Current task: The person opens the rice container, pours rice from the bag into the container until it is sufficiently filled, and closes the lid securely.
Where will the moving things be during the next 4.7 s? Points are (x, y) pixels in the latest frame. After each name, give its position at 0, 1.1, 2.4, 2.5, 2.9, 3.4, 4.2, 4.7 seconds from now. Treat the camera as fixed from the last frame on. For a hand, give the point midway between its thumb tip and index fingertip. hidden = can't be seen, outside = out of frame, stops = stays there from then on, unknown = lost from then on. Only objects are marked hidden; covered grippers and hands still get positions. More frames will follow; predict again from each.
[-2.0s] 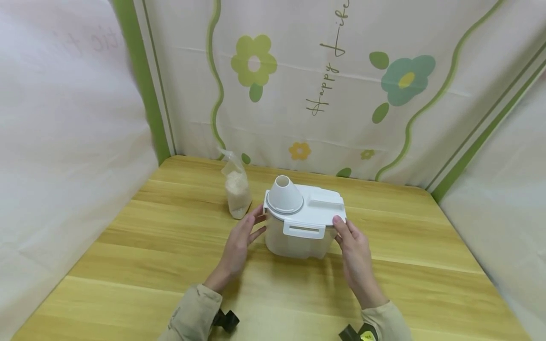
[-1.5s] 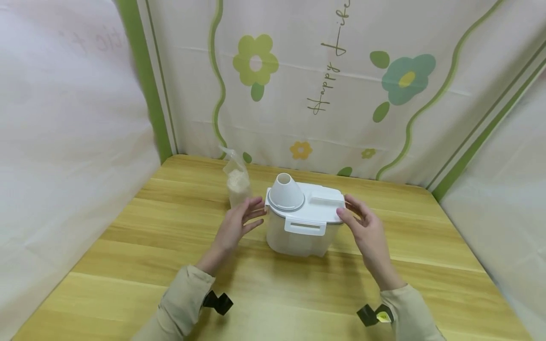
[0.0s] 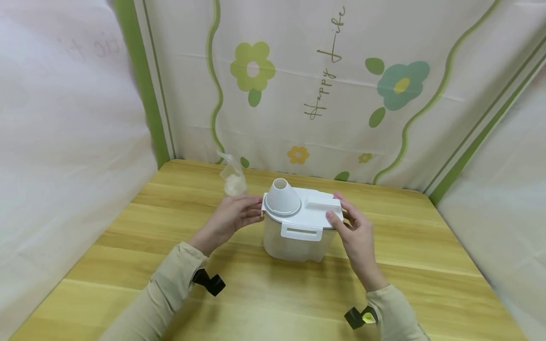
left hand: (261, 201) (263, 200) (264, 200) (264, 199) (264, 200) (263, 200) (263, 198) (258, 190)

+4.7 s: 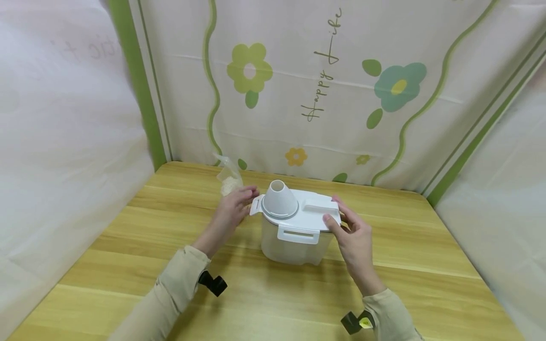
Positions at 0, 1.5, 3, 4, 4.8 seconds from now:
left hand: (255, 192) (269, 210) stops
right hand: (330, 210) (335, 210) (337, 220) stops

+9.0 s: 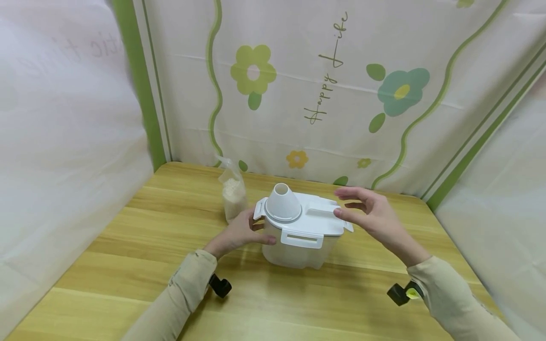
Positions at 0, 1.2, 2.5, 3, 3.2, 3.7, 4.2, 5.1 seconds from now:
white container lid with spout: (303, 215) (303, 216) (303, 216) (303, 217) (303, 217) (304, 214) (314, 206) (337, 201)
right hand: (337, 203) (320, 207) (318, 208) (319, 209) (319, 209) (321, 208) (335, 202) (359, 202)

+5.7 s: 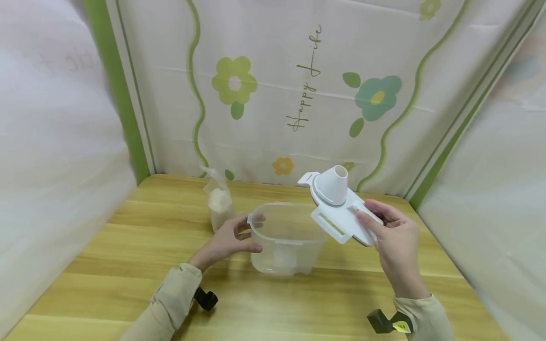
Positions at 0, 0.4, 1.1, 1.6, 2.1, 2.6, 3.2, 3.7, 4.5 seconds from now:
white container lid with spout: (343, 207) (357, 211) (373, 220) (374, 227) (372, 236) (373, 238) (375, 241) stops
right hand: (363, 209) (378, 213) (393, 225) (392, 231) (388, 239) (389, 243) (390, 246) (391, 247) (391, 250)

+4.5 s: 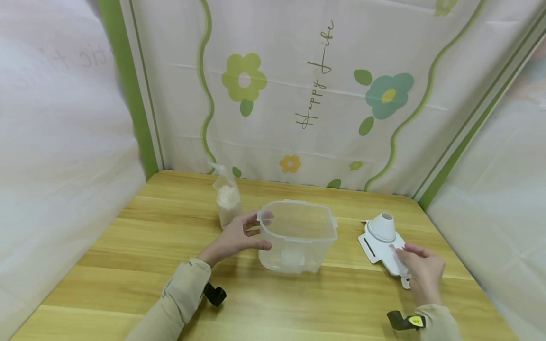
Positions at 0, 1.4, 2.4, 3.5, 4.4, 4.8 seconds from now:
left hand: (270, 231) (271, 231) (272, 230) (273, 232) (261, 213) (225, 190)
right hand: (401, 251) (341, 236) (323, 239) (324, 243) stops

